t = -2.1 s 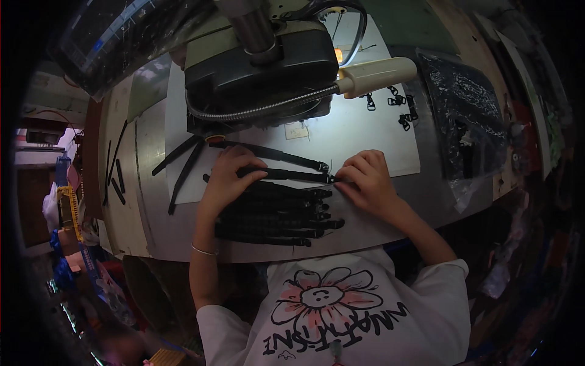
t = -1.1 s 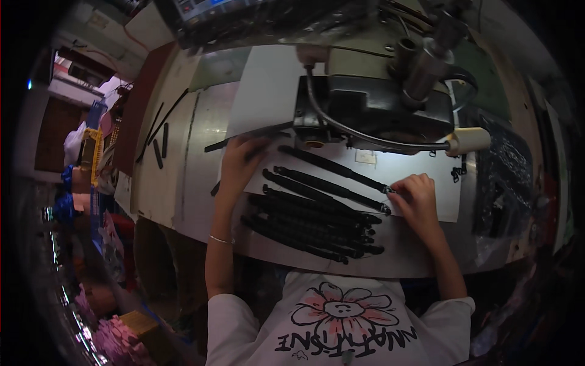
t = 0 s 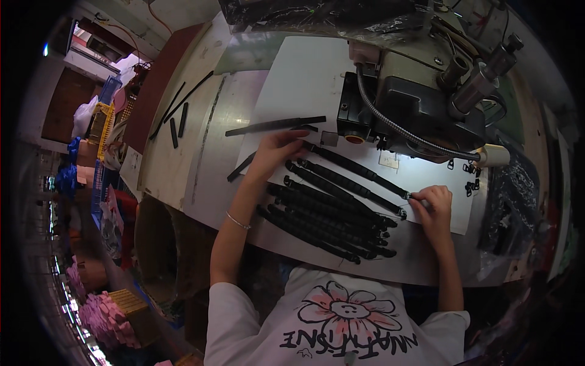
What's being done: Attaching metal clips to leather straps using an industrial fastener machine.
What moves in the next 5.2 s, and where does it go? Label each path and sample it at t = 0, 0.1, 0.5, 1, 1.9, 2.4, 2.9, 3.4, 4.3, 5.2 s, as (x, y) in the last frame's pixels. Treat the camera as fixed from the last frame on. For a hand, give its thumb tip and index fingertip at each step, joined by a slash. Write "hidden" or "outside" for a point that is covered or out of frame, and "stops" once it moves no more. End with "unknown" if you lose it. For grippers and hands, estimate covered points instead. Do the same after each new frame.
left hand: (300, 142)/(306, 133) (300, 142)/(304, 132) (299, 144)/(304, 135) (297, 145)/(300, 138) (294, 154)/(295, 148) (286, 170)/(284, 165) (295, 158)/(289, 153) (287, 156)/(288, 149) (287, 165)/(296, 150) (289, 169)/(290, 165)
right hand: (413, 200)/(417, 197) (413, 201)/(417, 198) (414, 200)/(418, 199) (416, 202)/(418, 197) (407, 208)/(408, 202) (416, 206)/(415, 201) (401, 230)/(403, 225) (385, 231)/(393, 228) (406, 220)/(412, 219) (403, 224)/(408, 222)

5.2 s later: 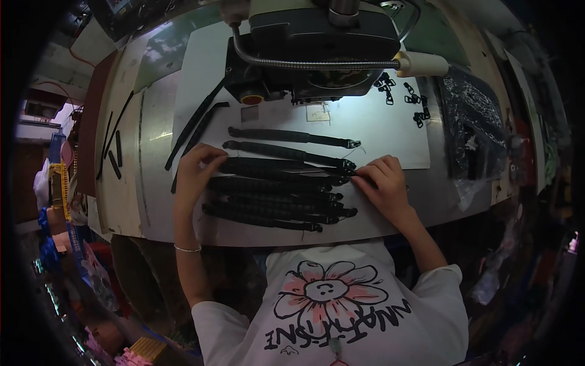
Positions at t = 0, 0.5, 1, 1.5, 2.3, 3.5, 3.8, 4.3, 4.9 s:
bundle of black straps with clips: (274, 202) (274, 202) (274, 202) (274, 202) (274, 202) (274, 202) (274, 202) (274, 202) (279, 188)
left hand: (222, 159)/(223, 155) (223, 160)/(223, 153) (224, 160)/(222, 154) (222, 163)/(221, 153) (218, 150)/(224, 151) (225, 161)/(223, 157) (224, 160)/(224, 154) (186, 353)/(205, 319) outside
right hand: (358, 177)/(363, 173) (353, 182)/(357, 174) (363, 181)/(364, 173) (359, 181)/(362, 174) (361, 175)/(363, 169) (363, 177)/(363, 172) (363, 177)/(363, 172) (362, 167)/(361, 157) (272, 199)/(257, 175)

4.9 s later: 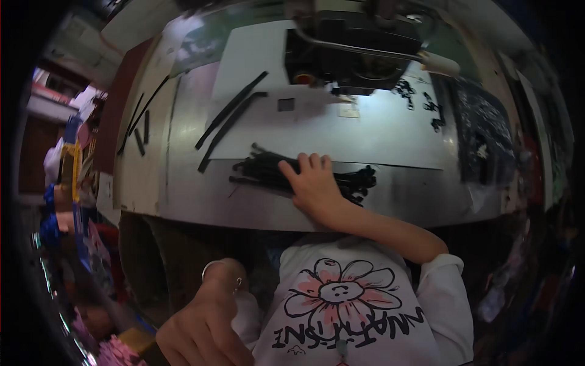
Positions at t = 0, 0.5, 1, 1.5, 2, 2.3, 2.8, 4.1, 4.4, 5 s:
bundle of black straps with clips: (303, 178) (423, 218) (415, 281) hidden hidden hidden hidden hidden hidden hidden
black leather strap: (226, 126) (226, 126) (226, 126) (226, 126) (226, 126) (226, 126) (226, 126) (253, 139) (300, 141) (304, 137)
handful of black metal clips: hidden hidden hidden hidden hidden (479, 134) (487, 135) (421, 102) stops
small black metal clip: hidden hidden hidden hidden hidden hidden hidden hidden (397, 123) (364, 133)
left hand: outside (184, 291)/(220, 269) (321, 244)/(311, 231) (330, 232)/(325, 230) (327, 192)/(318, 199) (330, 194)/(323, 196) (311, 199)/(306, 197) (272, 140)/(269, 134) (326, 146)/(325, 137) (357, 136)/(356, 138)
right hand: (295, 188)/(284, 163) (431, 234)/(437, 209) (403, 280)/(422, 276) (460, 201)/(464, 199) (465, 133)/(477, 126) (462, 134)/(469, 133) (480, 141)/(476, 147) (410, 137)/(410, 129) (396, 128)/(400, 122) (369, 131)/(364, 128)

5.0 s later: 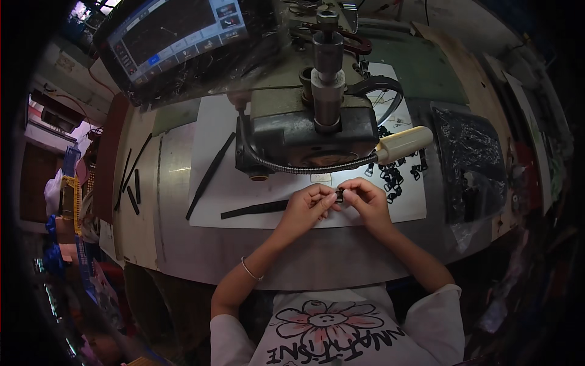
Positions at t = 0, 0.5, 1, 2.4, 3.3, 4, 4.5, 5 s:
small black metal clip: (339, 195) (335, 199) (330, 222) (342, 189) stops
left hand: (333, 198)/(333, 198) (327, 200)/(322, 198) (316, 210)/(313, 205) (331, 196)/(326, 192) (333, 197)/(329, 194) stops
right hand: (344, 193)/(340, 189) (340, 197)/(335, 196) (335, 221)/(334, 220) (347, 195)/(352, 195) (343, 199)/(348, 196) (343, 200)/(346, 195) (342, 199)/(346, 196) (346, 196)/(347, 191)

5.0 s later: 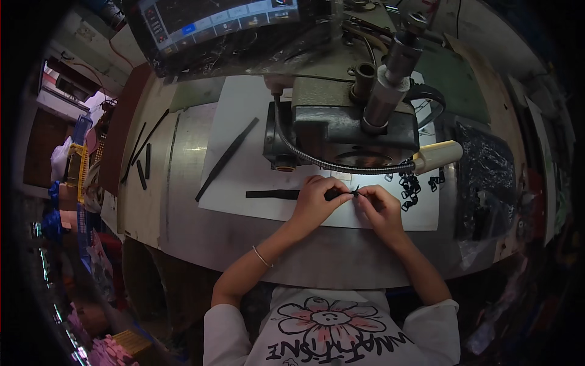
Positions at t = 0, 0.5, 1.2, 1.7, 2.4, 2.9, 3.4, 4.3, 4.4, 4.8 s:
black leather strap: (301, 195) (297, 193) (293, 167) (294, 166) (253, 163) (252, 162) (252, 162) (296, 164) (299, 167) (292, 209)
small black metal clip: (355, 193) (346, 202) hidden hidden hidden hidden hidden hidden hidden hidden
left hand: (347, 198)/(342, 192) (340, 207)/(336, 197) (320, 171)/(329, 164) (322, 174)/(334, 166) (317, 184)/(335, 170) (311, 191)/(341, 175) (313, 189)/(344, 176) (339, 197)/(348, 191) (330, 189)/(347, 195) (298, 234)/(305, 242)
right hand: (358, 197)/(359, 192) (347, 204)/(348, 201) (344, 160)/(349, 159) (342, 161)/(349, 151) (354, 174)/(351, 167) (353, 175)/(352, 166) (353, 175)/(353, 169) (354, 171)/(355, 163) (350, 183)/(354, 181) (271, 165)/(282, 148)

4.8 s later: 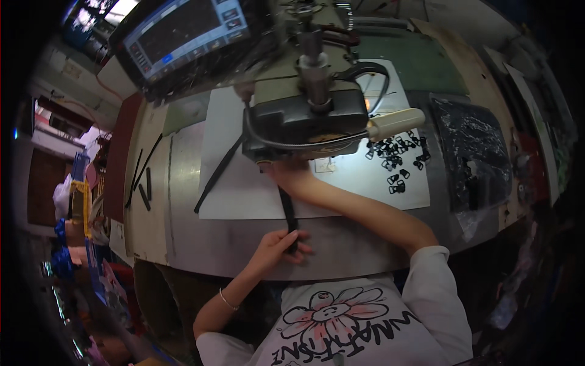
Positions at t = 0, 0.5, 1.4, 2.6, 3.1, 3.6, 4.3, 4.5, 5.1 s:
black leather strap: (288, 209) (299, 206) (295, 205) (296, 205) (294, 201) (294, 200) (290, 201) (286, 187) (277, 176)
small black metal clip: hidden hidden hidden (360, 188) (347, 189) (346, 188) (338, 194) (335, 171) hidden
left hand: (295, 231)/(305, 238) (253, 204)/(252, 199) (343, 191)/(345, 190) (342, 208)/(337, 200) (339, 194)/(336, 190) (337, 196)/(333, 192) (333, 202)/(331, 193) (316, 182)/(318, 170) (304, 171)/(311, 160)
right hand: (263, 171)/(271, 153) (335, 189)/(340, 183) (366, 158)/(369, 154) (363, 188)/(364, 189) (350, 194)/(355, 192) (350, 194)/(354, 191) (343, 196)/(344, 191) (334, 171)/(339, 174) (331, 160)/(338, 154)

